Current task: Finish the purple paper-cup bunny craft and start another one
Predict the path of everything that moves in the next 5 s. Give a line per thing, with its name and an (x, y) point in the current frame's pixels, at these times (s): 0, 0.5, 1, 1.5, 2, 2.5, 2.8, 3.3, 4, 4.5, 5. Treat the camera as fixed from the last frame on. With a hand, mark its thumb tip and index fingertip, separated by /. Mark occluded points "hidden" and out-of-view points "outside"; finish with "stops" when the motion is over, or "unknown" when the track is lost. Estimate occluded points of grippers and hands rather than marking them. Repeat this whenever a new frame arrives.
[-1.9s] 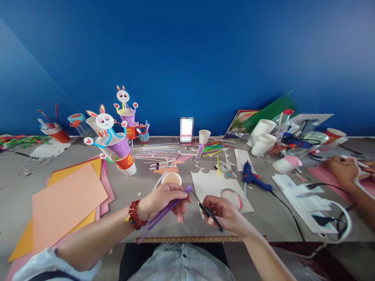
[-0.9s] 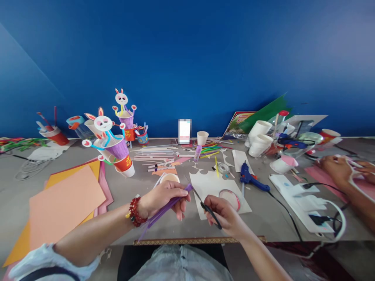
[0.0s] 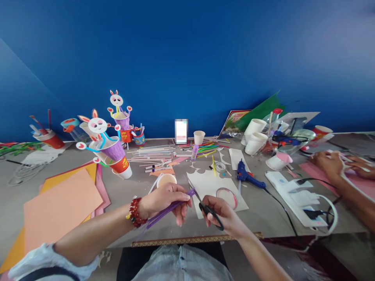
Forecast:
bunch of purple straws: (166, 211) (169, 211) (172, 210) (170, 198) (171, 199) (168, 212) (174, 222) (175, 216) (175, 218) (175, 216) (175, 207)
black-handled scissors: (203, 207) (207, 199) (197, 190) (194, 192) stops
left hand: (191, 197)/(190, 207) (193, 193)/(193, 203) (180, 179)/(186, 185) (169, 174)/(173, 176) (159, 176)/(164, 176) (153, 222)/(166, 185) (175, 226)/(172, 229) (185, 207)/(184, 219) (184, 203)/(186, 215) (184, 203)/(186, 207) (183, 194)/(185, 203)
right hand: (209, 217)/(207, 214) (203, 204)/(204, 202) (199, 193)/(202, 193) (173, 210)/(174, 214) (173, 208)/(179, 226) (178, 219)/(189, 229) (178, 226)/(183, 234) (185, 203)/(182, 199) (180, 195)/(180, 196) (182, 194)/(183, 196) (202, 182)/(201, 182)

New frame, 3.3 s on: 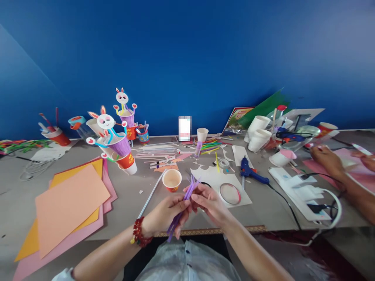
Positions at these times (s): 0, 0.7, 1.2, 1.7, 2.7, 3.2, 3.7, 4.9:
bunch of purple straws: (182, 209) (182, 210) (182, 209) (182, 201) (177, 191) (180, 198) (180, 198) (180, 195)
black-handled scissors: (202, 184) (202, 184) (202, 184) (202, 184) (212, 200) (209, 198) (209, 199) (210, 196)
left hand: (192, 200)/(190, 211) (191, 197)/(192, 208) (191, 196)/(192, 201) (190, 188)/(191, 197) (189, 178)/(193, 185) (194, 186)/(200, 191) (195, 186)/(200, 193) (197, 181)/(200, 190)
right hand: (192, 196)/(188, 193) (187, 189)/(186, 191) (188, 188)/(188, 191) (206, 177)/(205, 178) (211, 210)/(214, 209) (208, 204)/(210, 206) (208, 206)/(211, 206) (205, 200)/(215, 204)

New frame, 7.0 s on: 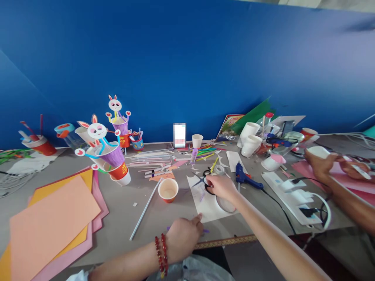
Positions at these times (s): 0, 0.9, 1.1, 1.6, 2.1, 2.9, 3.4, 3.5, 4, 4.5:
bunch of purple straws: (202, 230) (202, 229) (203, 228) (203, 228) (203, 228) (193, 207) (178, 229) (178, 232) (187, 212) (182, 233)
left hand: (197, 235)/(198, 230) (195, 231)/(198, 228) (197, 231)/(199, 227) (199, 231)/(199, 226) (198, 232)/(198, 228) (197, 206)/(202, 214) (192, 207)/(199, 215) (192, 209)/(198, 215) (190, 213)/(197, 210) (192, 211)/(200, 216)
right hand: (209, 188)/(209, 186) (204, 180)/(204, 178) (210, 183)/(207, 181) (194, 195)/(188, 199) (190, 183)/(184, 182) (202, 196)/(198, 197) (190, 204)/(187, 204) (189, 206)/(185, 203) (191, 209)/(187, 210) (190, 204)/(188, 207)

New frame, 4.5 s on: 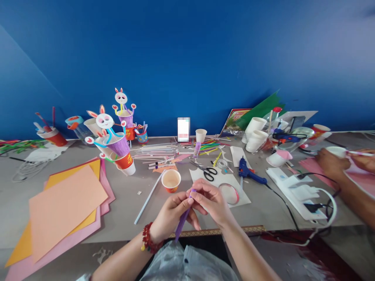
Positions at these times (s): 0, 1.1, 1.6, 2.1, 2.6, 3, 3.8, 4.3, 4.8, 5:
bunch of purple straws: (184, 217) (188, 198) (188, 214) (181, 213) (181, 214) (180, 211) (186, 211) (189, 219) stops
pale blue straw: (149, 197) (149, 197) (149, 197) (149, 197) (146, 186) (167, 219) (188, 226) (191, 213) (191, 226) (190, 226)
left hand: (194, 197)/(201, 203) (177, 209)/(181, 211) (173, 211)/(173, 217) (155, 185)/(154, 188) (145, 186)/(146, 188) (168, 207)/(169, 204) (181, 198)/(182, 201) (190, 206)/(192, 205) stops
right hand: (192, 191)/(190, 194) (201, 185)/(200, 186) (195, 207)/(190, 196) (179, 216)/(183, 226) (182, 216)/(180, 224) (179, 205)/(172, 209) (184, 205)/(178, 203) (193, 199)/(196, 182) (192, 199)/(187, 193) (189, 202)/(189, 199)

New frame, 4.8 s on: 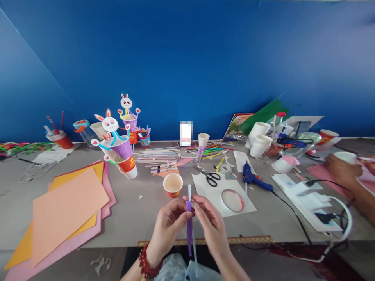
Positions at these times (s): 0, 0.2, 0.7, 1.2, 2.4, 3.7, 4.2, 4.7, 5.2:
left hand: (191, 211)/(192, 213) (191, 212)/(192, 213) (190, 210)/(189, 214) (190, 208)/(189, 209) (190, 207)/(190, 209) (190, 212)/(189, 208) (185, 217)/(190, 212) (185, 213)/(190, 209) (184, 210)/(187, 207)
right hand: (194, 204)/(189, 198) (191, 207)/(191, 204) (193, 204)/(192, 205) (191, 205)/(193, 199) (188, 201)/(190, 196) stops

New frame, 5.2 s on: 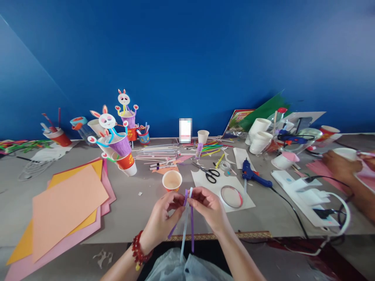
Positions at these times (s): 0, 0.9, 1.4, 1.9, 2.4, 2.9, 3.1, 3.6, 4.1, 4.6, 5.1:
pale blue straw: (185, 227) (183, 226) (181, 230) (183, 232) (183, 233) (184, 234) (185, 233) (182, 233) (188, 233) (183, 234) (180, 238)
right hand: (187, 199)/(189, 196) (184, 203)/(186, 199) (183, 204)/(184, 201) (188, 199)/(188, 192) (187, 200)/(186, 192) (187, 198)/(186, 192) (187, 199)/(187, 193) (186, 199)/(185, 194) (186, 197)/(185, 193) (184, 199)/(183, 190) (184, 201)/(184, 197)

